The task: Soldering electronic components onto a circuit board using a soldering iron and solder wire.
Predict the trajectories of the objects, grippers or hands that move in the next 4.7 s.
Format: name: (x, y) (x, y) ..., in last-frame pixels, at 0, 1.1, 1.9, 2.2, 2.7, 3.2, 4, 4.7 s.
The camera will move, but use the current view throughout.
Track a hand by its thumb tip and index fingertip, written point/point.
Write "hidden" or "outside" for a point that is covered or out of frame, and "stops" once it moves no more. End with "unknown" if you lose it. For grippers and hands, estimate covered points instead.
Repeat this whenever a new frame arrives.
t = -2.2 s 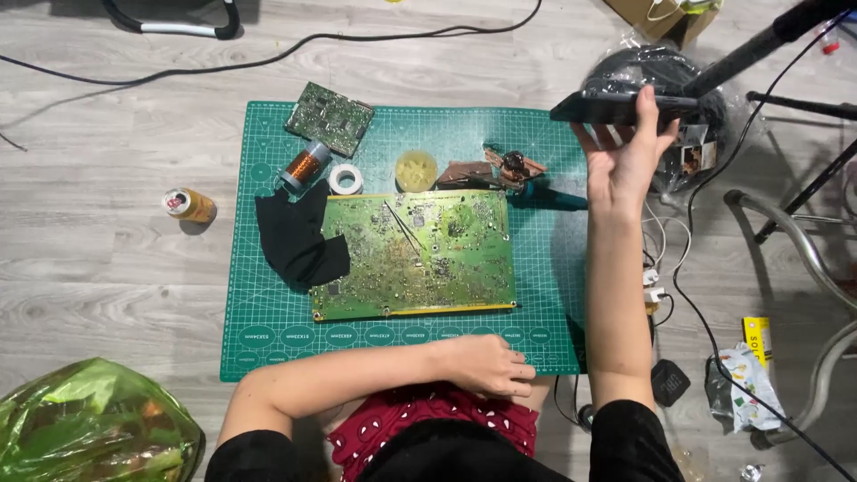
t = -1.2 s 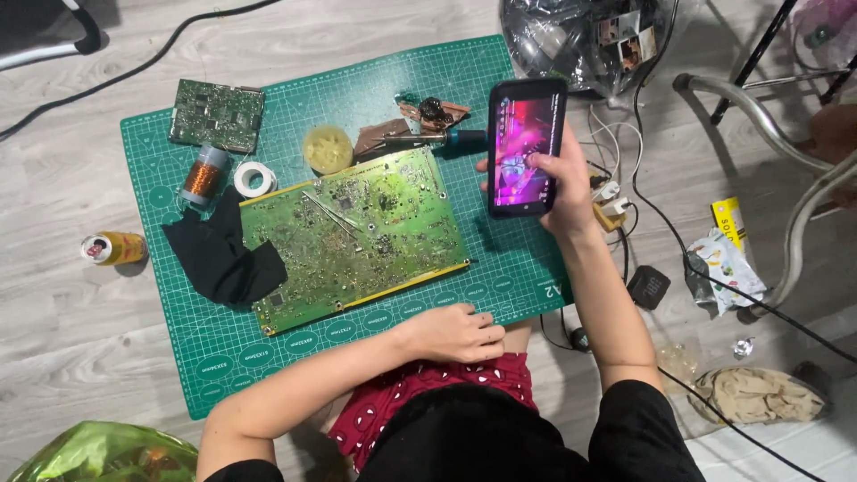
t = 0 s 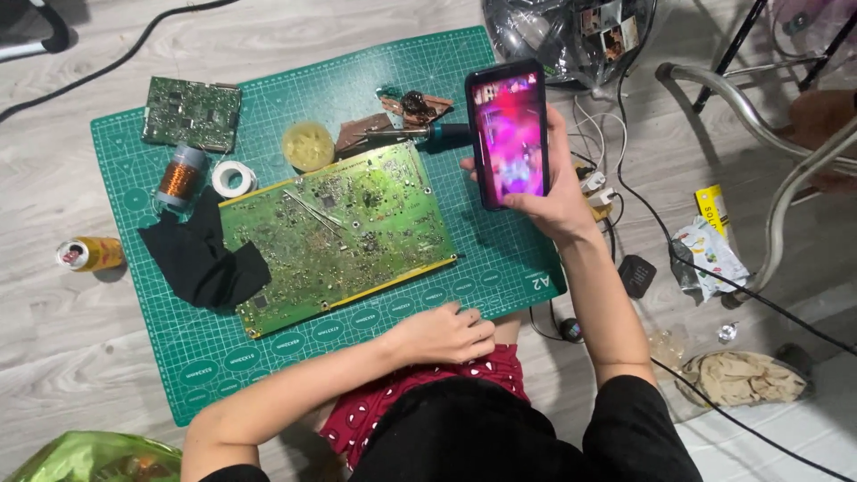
black smartphone: (508, 134) (606, 216) hidden hidden hidden hidden hidden hidden
teal soldering iron: (435, 133) (435, 133) (435, 133) (435, 133) (435, 133) (438, 133) (466, 125) (462, 123)
metal tweezers: (312, 210) (312, 210) (312, 210) (312, 210) (312, 210) (312, 210) (312, 210) (319, 235)
left hand: (487, 342)/(485, 335) (386, 327)/(443, 300) (418, 343)/(467, 319) (421, 340)/(464, 315) (433, 330)/(459, 305) (444, 335)/(462, 320) (279, 226)/(298, 220) (317, 224)/(311, 233)
right hand: (499, 201)/(540, 105) (600, 248)/(625, 195) (545, 247)/(541, 228) (569, 235)/(567, 224) (501, 172)/(488, 164) (481, 132)/(466, 145) (519, 112)/(501, 115) (519, 117)/(500, 113)

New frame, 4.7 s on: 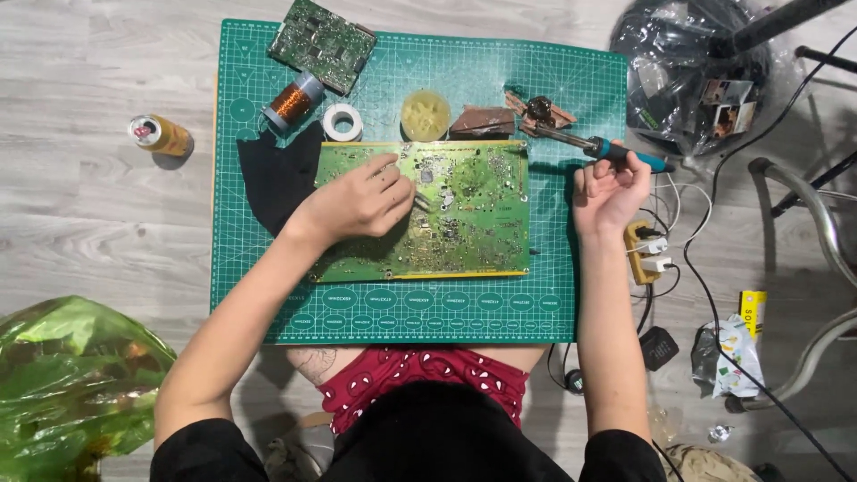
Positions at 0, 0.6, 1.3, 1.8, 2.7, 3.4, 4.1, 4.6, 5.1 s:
metal tweezers: (416, 199) (424, 196) (426, 181) (442, 102) (439, 103) (434, 105) (400, 107) (415, 115) (414, 114)
small silver component: (446, 198) (446, 197) (446, 187) (463, 108) (461, 110) (448, 115) (431, 118) stops
left hand: (414, 186)/(405, 192) (419, 181)/(408, 186) (418, 168)/(414, 178) (423, 102)/(437, 102) (419, 106)/(437, 96) (415, 106)/(436, 96) (369, 104)/(389, 94) (395, 126)/(407, 108) (395, 123)/(409, 107)

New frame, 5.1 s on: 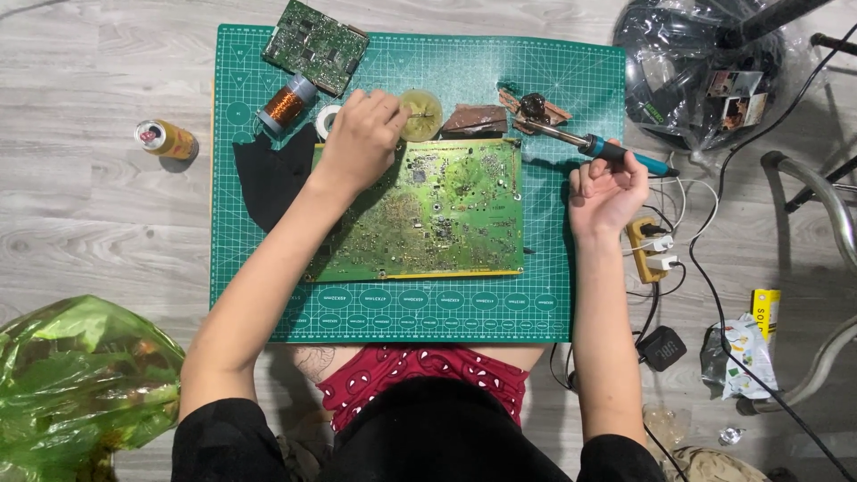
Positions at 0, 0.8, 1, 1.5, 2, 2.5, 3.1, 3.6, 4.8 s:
metal tweezers: (410, 112) (423, 137) (427, 145) (446, 180) (433, 179) (438, 192) (451, 188) (440, 160) (438, 116)
small silver component: (426, 115) (453, 126) (457, 135) (469, 182) (463, 181) (463, 181) (466, 176) (463, 159) (460, 115)
left hand: (392, 122)/(405, 105) (409, 151)/(415, 137) (418, 159)/(424, 143) (437, 174)/(445, 175) (420, 175)/(428, 174) (424, 190)/(438, 176) (442, 194)/(445, 188) (435, 154)/(436, 166) (427, 120)/(432, 117)

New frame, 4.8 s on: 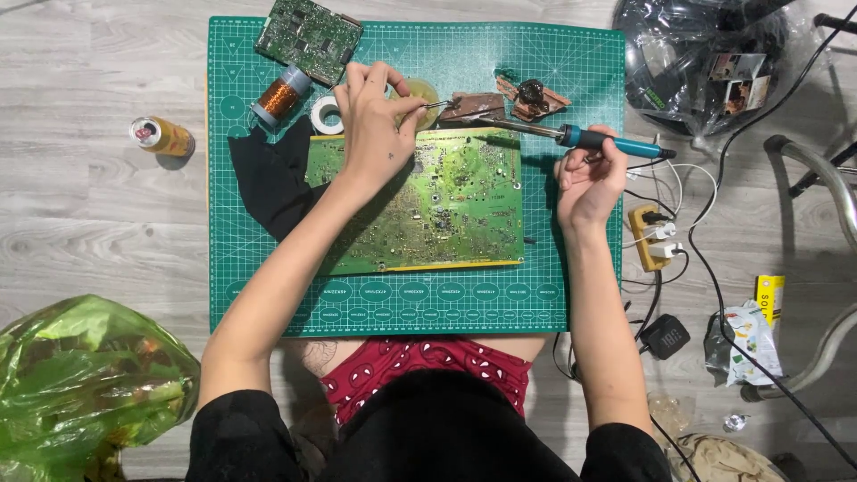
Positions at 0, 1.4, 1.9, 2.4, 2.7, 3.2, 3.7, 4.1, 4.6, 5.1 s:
teal soldering iron: (572, 135) (579, 135) (584, 144) (577, 144) (577, 150) (580, 143) (584, 144) (586, 146) (591, 142) (629, 150)
metal tweezers: (431, 106) (398, 88) (432, 183) (416, 182) stops
left hand: (420, 109)/(425, 106) (389, 93)/(393, 92) (424, 188)/(430, 174) (394, 142)/(350, 185) (433, 269)/(368, 241) (410, 451)/(422, 434) (350, 428)/(370, 423) (360, 357)/(337, 358) (470, 474)/(491, 470) (200, 330)/(239, 324)
right hand: (612, 142)/(596, 126) (619, 140)/(602, 126) (626, 125)/(606, 133) (621, 128)/(601, 135) (621, 134)/(603, 142) (622, 128)/(603, 134) (625, 131)/(604, 136) (628, 135)/(609, 139) (637, 129)/(618, 131) (679, 145)/(656, 140)

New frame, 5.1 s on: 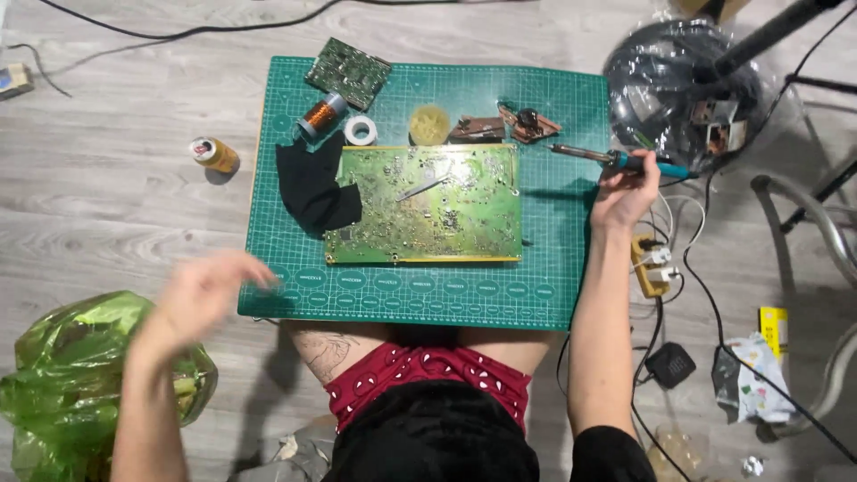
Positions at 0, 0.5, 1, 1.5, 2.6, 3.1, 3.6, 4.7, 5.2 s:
teal soldering iron: (619, 159) (637, 176) (641, 189) (651, 184) (589, 139) (608, 139) (615, 136) stops
metal tweezers: (424, 187) (424, 187) (424, 187) (424, 187) (455, 171) (451, 164) (440, 105) (451, 113) (452, 115)
small table with green cutting mat: (428, 190) (437, 190) (435, 210) (436, 217) (446, 176) stops
left hand: (231, 283)/(265, 280) (249, 220)/(254, 205) (258, 234)/(255, 218) (270, 240)/(266, 237) (436, 147)/(431, 148) (446, 154)/(440, 151) (428, 92)/(425, 93) (433, 106)/(429, 109) (434, 108)/(429, 113)
right hand: (662, 153)/(642, 151) (677, 168)/(657, 167) (679, 178)/(660, 179) (682, 171)/(665, 173) (619, 117)/(606, 131) (646, 119)/(627, 127) (649, 119)/(636, 130) stops

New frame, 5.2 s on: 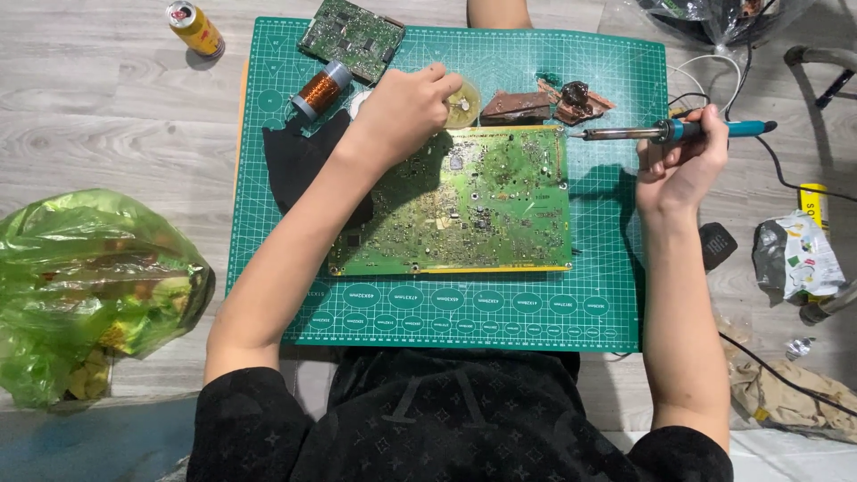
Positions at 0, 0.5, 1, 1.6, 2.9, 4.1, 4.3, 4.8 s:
teal soldering iron: (672, 131) (674, 130) (674, 130) (672, 131) (666, 133) (658, 140) stops
metal tweezers: (453, 100) (455, 97) (452, 98) (454, 95) (439, 96) stops
left hand: (432, 102)/(427, 110) (436, 95)/(431, 102) (422, 96)/(424, 98) (434, 101)/(429, 104) (423, 92)/(425, 95) (428, 96)/(428, 98) (426, 94)/(426, 96) (426, 94)/(434, 94)
right hand: (718, 110)/(696, 123) (716, 108)/(698, 123) (718, 109)/(698, 124) (716, 109)/(696, 123) (706, 112)/(689, 126) (698, 118)/(680, 133) stops

